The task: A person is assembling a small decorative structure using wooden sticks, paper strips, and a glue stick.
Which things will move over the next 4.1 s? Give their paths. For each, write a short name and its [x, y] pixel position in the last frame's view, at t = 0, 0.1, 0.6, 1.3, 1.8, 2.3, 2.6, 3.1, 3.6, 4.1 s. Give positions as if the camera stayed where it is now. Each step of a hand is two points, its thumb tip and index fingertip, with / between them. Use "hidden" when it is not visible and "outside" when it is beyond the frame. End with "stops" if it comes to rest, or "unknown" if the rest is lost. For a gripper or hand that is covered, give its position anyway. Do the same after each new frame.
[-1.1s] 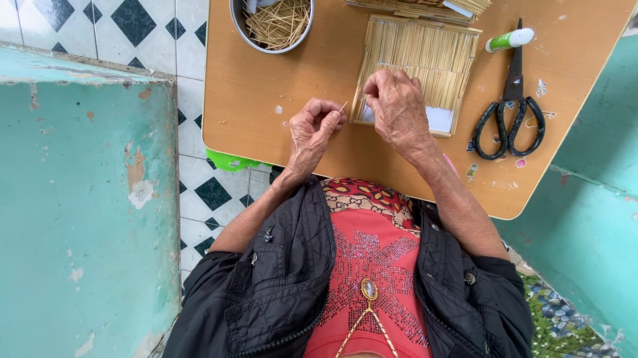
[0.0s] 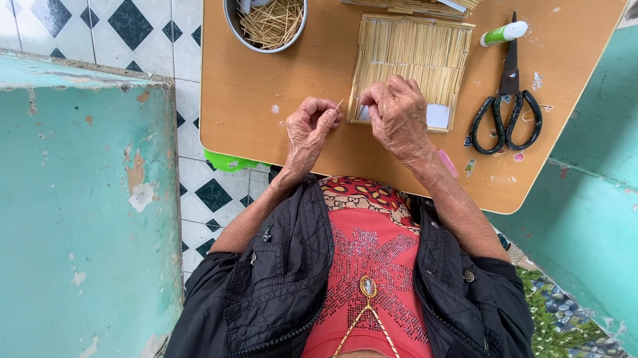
thin wooden stick: [339, 104] [339, 104] [339, 104] [340, 105] [357, 113] stops
left hand: [333, 107]/[338, 110] [333, 107]/[338, 110] [333, 107]/[337, 109] [333, 107]/[337, 110] [351, 114]/[353, 113] [349, 102]/[353, 97] [348, 110]/[346, 109] stops
right hand: [370, 100]/[368, 103] [371, 98]/[368, 102] [368, 103]/[368, 107] [367, 103]/[364, 108] [355, 115]/[358, 107] [374, 100]/[380, 103] [373, 102]/[378, 109] stops

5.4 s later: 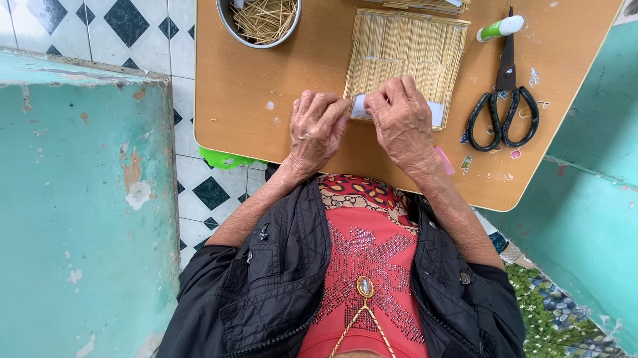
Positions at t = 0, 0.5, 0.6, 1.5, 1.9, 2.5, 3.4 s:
right hand: [366, 103]/[373, 107] [361, 97]/[365, 103] [367, 94]/[366, 102] [358, 97]/[372, 106] [365, 94]/[371, 104] [366, 106]/[359, 105] [367, 104]/[359, 104]

